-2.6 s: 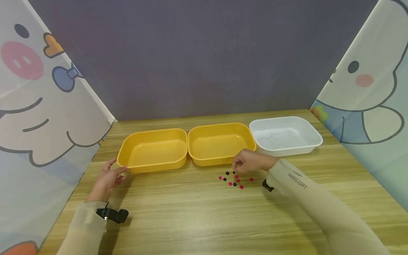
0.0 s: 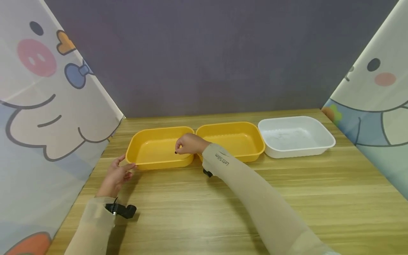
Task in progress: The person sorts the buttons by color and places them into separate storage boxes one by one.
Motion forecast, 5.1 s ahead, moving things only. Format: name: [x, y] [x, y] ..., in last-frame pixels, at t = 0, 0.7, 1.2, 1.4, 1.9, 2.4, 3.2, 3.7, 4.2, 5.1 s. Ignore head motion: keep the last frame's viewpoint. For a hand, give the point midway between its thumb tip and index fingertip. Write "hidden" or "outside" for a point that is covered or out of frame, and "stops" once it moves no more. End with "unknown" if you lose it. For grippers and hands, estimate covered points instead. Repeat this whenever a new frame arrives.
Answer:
right hand: [175, 153] [178, 157] [188, 162] [203, 168] [228, 180] [237, 179] [235, 176] stops

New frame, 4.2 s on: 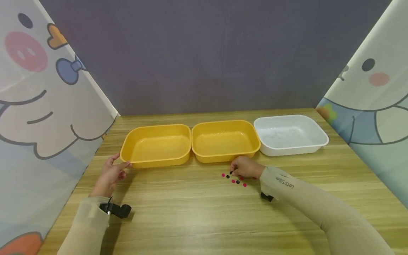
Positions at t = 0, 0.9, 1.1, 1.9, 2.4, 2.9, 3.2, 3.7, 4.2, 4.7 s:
small black button: [231, 172] [229, 171] [228, 173] [217, 169] [205, 163] [192, 161] [188, 158] [177, 153] [175, 150] [172, 146]
right hand: [232, 177] [231, 174] [230, 176] [217, 173] [204, 165] [191, 163] [186, 160] [175, 155] [172, 151] [170, 147]

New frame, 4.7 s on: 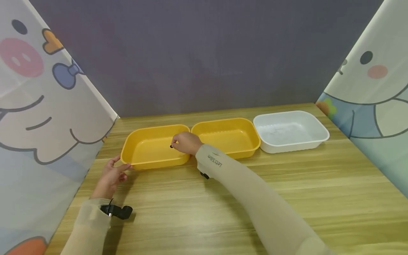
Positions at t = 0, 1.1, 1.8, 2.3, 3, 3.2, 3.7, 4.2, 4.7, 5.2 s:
small black button: [171, 147] [176, 149] [179, 145] [180, 142] stops
right hand: [169, 148] [177, 144] [179, 144] [195, 143] [217, 162] [222, 166] [235, 171] [247, 174] [249, 184] [248, 185]

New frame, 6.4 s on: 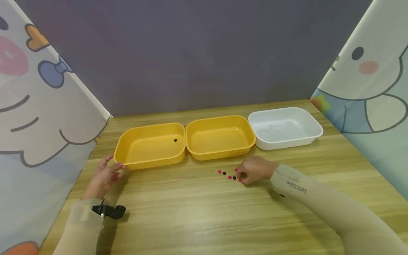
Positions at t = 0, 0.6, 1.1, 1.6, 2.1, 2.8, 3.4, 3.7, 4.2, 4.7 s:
small pink button: [240, 180] [240, 180] [240, 180] [241, 181] [241, 180] [239, 162] [236, 145] [235, 141] [236, 134] [237, 135]
right hand: [245, 183] [245, 184] [245, 185] [245, 186] [245, 185] [243, 166] [240, 149] [239, 144] [239, 137] [240, 139]

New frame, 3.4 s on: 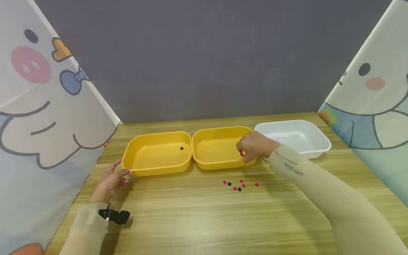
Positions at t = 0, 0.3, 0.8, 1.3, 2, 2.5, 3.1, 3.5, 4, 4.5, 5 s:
small pink button: [242, 154] [240, 150] [241, 143] [243, 144] [245, 156] stops
right hand: [245, 158] [244, 153] [244, 147] [246, 148] [249, 152] [253, 150] [263, 171] [263, 187] stops

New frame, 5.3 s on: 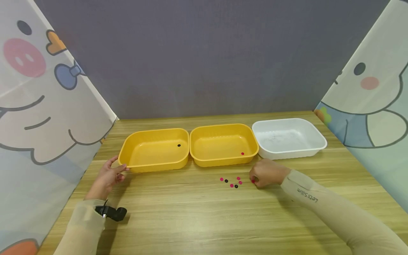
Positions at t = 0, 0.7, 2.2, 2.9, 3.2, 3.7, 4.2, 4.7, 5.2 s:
small pink button: [253, 181] [253, 180] [251, 163] [248, 150] [248, 149] [246, 148] [245, 146] stops
right hand: [258, 186] [259, 185] [256, 167] [251, 154] [251, 153] [249, 151] [248, 150] [249, 145] [250, 147]

